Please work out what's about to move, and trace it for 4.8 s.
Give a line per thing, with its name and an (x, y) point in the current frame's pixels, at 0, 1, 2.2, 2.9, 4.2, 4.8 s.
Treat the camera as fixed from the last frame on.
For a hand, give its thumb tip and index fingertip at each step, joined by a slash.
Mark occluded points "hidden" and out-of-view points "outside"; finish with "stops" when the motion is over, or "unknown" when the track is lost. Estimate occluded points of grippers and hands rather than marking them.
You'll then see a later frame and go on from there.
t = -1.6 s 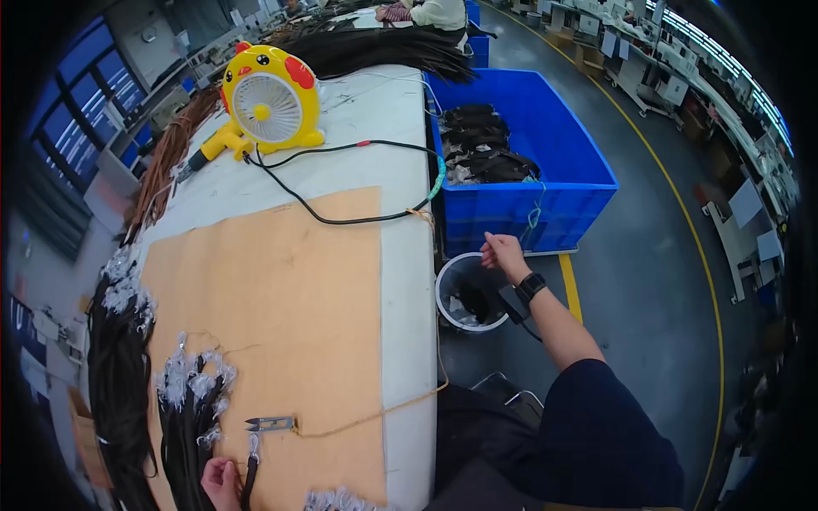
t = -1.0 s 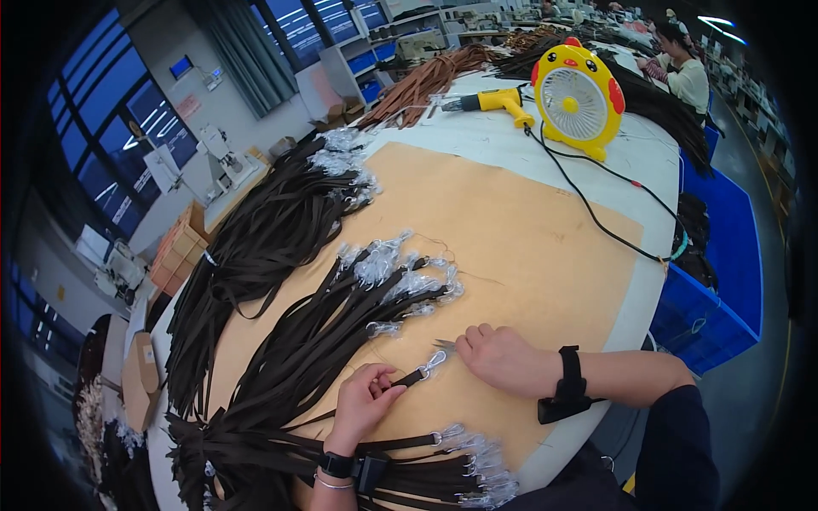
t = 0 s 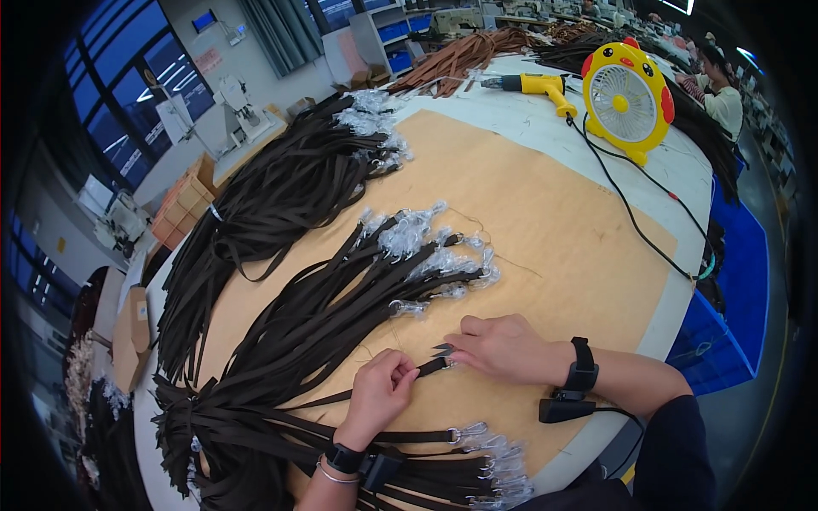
metal thread snips: (449, 349) (440, 351) (438, 360) (436, 360) (432, 361) (458, 342)
right hand: (457, 362)/(454, 344) (449, 368)/(445, 348) (454, 372)/(456, 358) (451, 373)/(454, 360) (448, 371)/(442, 358) (465, 360)/(460, 347)

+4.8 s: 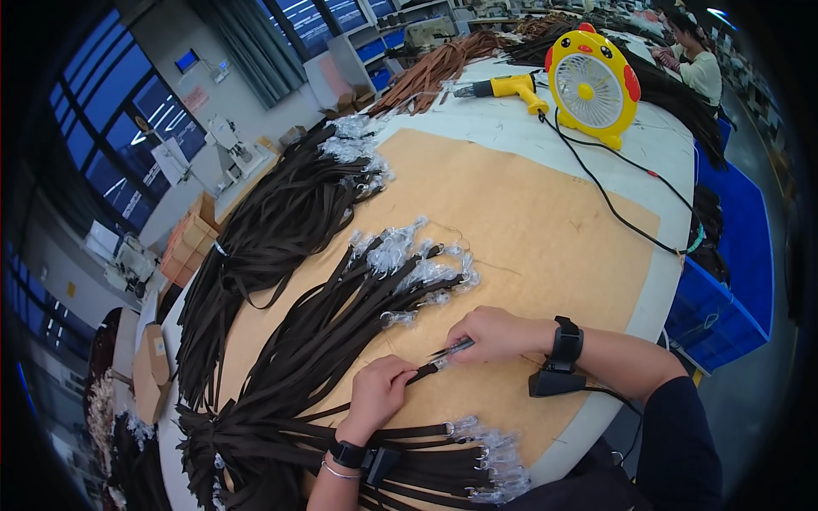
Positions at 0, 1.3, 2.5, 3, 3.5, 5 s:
metal thread snips: (456, 346) (434, 364) (434, 363) (431, 365) (464, 367) (444, 301)
dark strap with metal clasp: (421, 373) (422, 370) (420, 372) (418, 373) (426, 400) (431, 411)
left hand: (412, 373)/(413, 367) (416, 366)/(413, 366) (414, 365)/(412, 364) (413, 364)/(411, 363) (431, 335)/(432, 334) (398, 344)/(389, 344)
right hand: (456, 361)/(452, 350) (441, 371)/(441, 360) (443, 368)/(450, 363) (438, 373)/(443, 366) (459, 385)/(454, 379) (456, 308)/(450, 299)

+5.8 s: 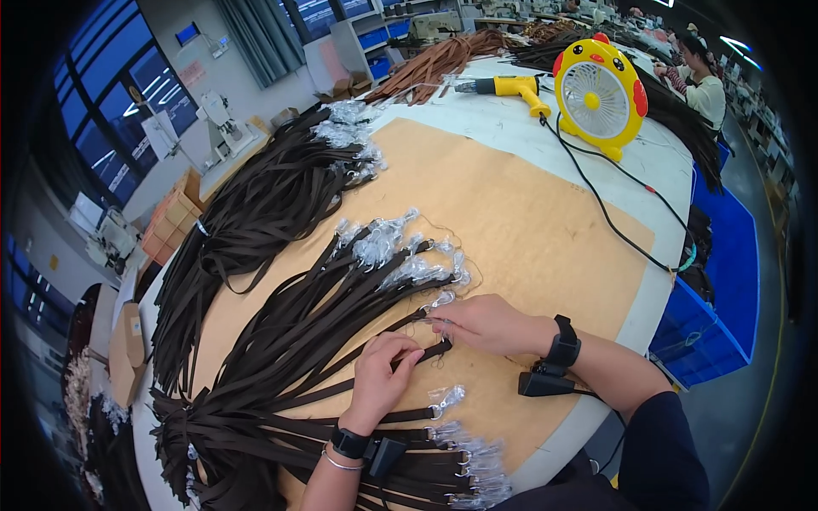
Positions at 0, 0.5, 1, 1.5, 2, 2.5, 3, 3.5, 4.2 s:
metal thread snips: (441, 324) (441, 332) (442, 334) (450, 322) (465, 304) (455, 308) (455, 308) (468, 338) (464, 334)
dark strap with metal clasp: (428, 354) (425, 352) (425, 353) (427, 354) (410, 341) (430, 359) (425, 349) (437, 363) (436, 363)
left hand: (422, 357)/(419, 349) (417, 362)/(413, 364) (416, 365)/(412, 369) (425, 364)/(421, 356) (407, 352)/(402, 347) (425, 369)/(425, 357) (419, 362)/(422, 352) stops
right hand: (440, 330)/(439, 326) (447, 335)/(446, 327) (455, 338)/(444, 329) (441, 329)/(441, 318) (455, 314)/(456, 303) (450, 315)/(458, 308) (441, 318)/(444, 309) (460, 353)/(460, 339) (455, 347)/(452, 333)

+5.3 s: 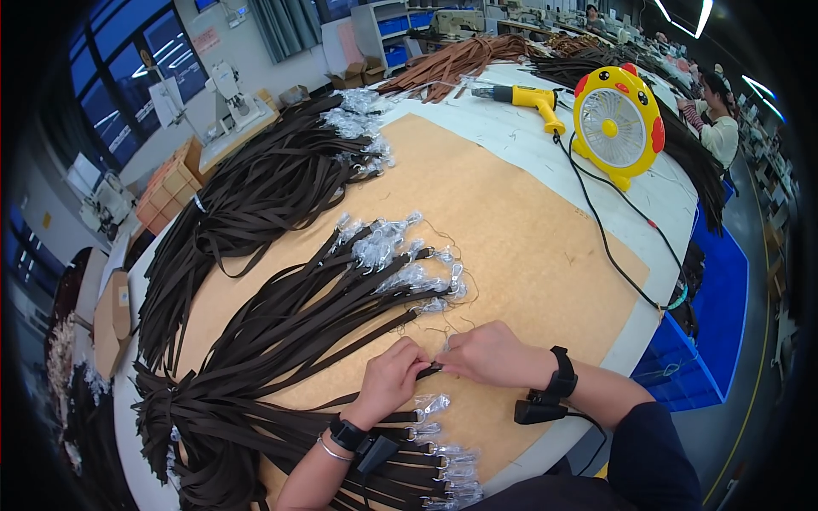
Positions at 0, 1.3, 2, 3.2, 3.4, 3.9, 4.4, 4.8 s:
metal thread snips: (438, 365) (444, 367) (462, 342) (444, 352) (456, 337) (439, 356) stops
left hand: (425, 364)/(423, 361) (416, 356)/(416, 350) (356, 353)/(373, 336) (414, 365)/(418, 364) (412, 363)/(415, 364) (415, 360)/(422, 361) stops
right hand: (450, 372)/(454, 363) (446, 374)/(438, 364) (459, 358)/(457, 350) (443, 357)/(442, 346) (453, 346)/(448, 333) (449, 365)/(446, 352) (446, 365)/(440, 355) (443, 366)/(437, 356)

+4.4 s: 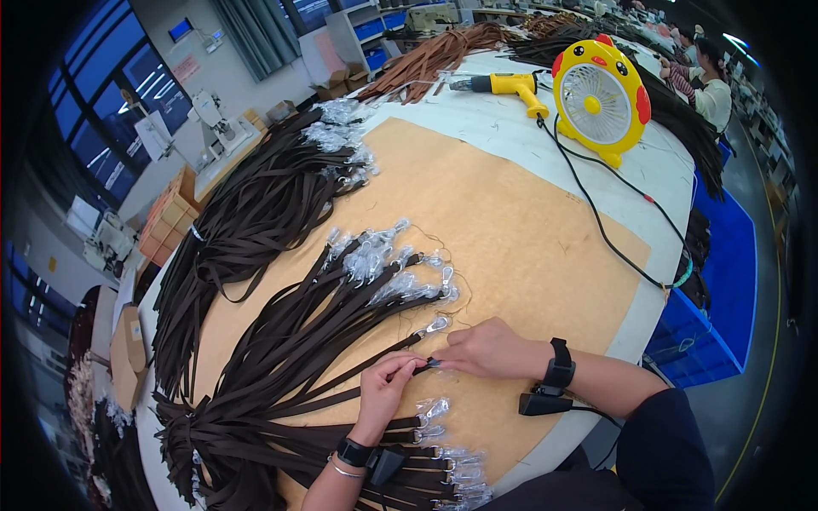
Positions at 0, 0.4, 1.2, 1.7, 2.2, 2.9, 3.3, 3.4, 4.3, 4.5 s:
metal thread snips: (436, 362) (434, 363) (441, 349) (447, 334) (448, 325) (403, 383) (496, 309) (484, 306) (437, 341) (438, 331)
dark strap with metal clasp: (421, 368) (420, 368) (421, 368) (411, 358) (401, 348) (403, 409) (426, 436) (429, 424) stops
dark strap with metal clasp: (404, 342) (404, 342) (404, 342) (404, 342) (404, 342) (404, 342) (404, 342) (404, 342) (414, 362) (418, 361)
left hand: (414, 364)/(423, 361) (413, 365)/(423, 361) (412, 369)/(420, 364) (392, 379)/(407, 363) (407, 375)/(398, 360) (384, 394)/(374, 379) (403, 437)/(406, 416) (394, 390)/(391, 373) (415, 366)/(412, 348) (417, 361)/(421, 351)
right hand: (445, 370)/(440, 360) (443, 371)/(438, 361) (438, 360)/(438, 350) (452, 350)/(452, 332) (445, 335)/(451, 321) (397, 398)/(409, 407) (485, 319)/(490, 310) (477, 314)/(478, 302) (440, 350)/(443, 336) (439, 340)/(442, 331)

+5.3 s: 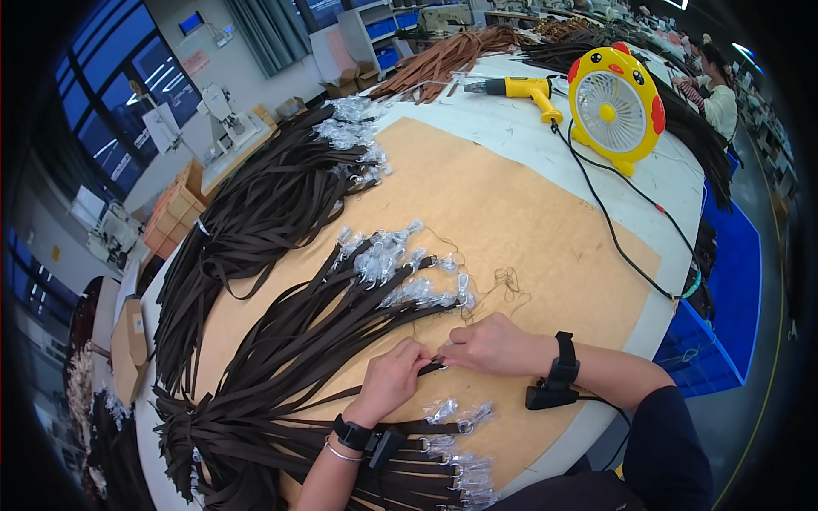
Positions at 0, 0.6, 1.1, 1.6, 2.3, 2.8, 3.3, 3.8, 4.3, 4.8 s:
metal thread snips: (440, 358) (439, 361) (435, 362) (436, 362) (453, 347) (456, 342) (446, 359) (457, 336) (436, 352) (435, 351)
dark strap with metal clasp: (428, 368) (426, 369) (422, 371) (423, 369) (417, 366) (404, 356) (404, 359) (426, 359) (422, 353) (420, 355)
left hand: (427, 361)/(423, 357) (422, 360)/(420, 357) (421, 367)/(422, 359) (421, 364)/(420, 359) (383, 347)/(385, 334) (411, 392)/(402, 371) (413, 365)/(419, 358) (415, 363)/(417, 362) (415, 355)/(416, 357) (411, 352)/(414, 356)
right hand: (449, 366)/(455, 356) (448, 368)/(453, 357) (444, 370)/(448, 360) (443, 371)/(446, 361) (453, 361)/(448, 344) (450, 352)/(449, 343) (437, 370)/(442, 363) (445, 348)/(456, 344) (444, 359)/(435, 345) (441, 359)/(435, 350)

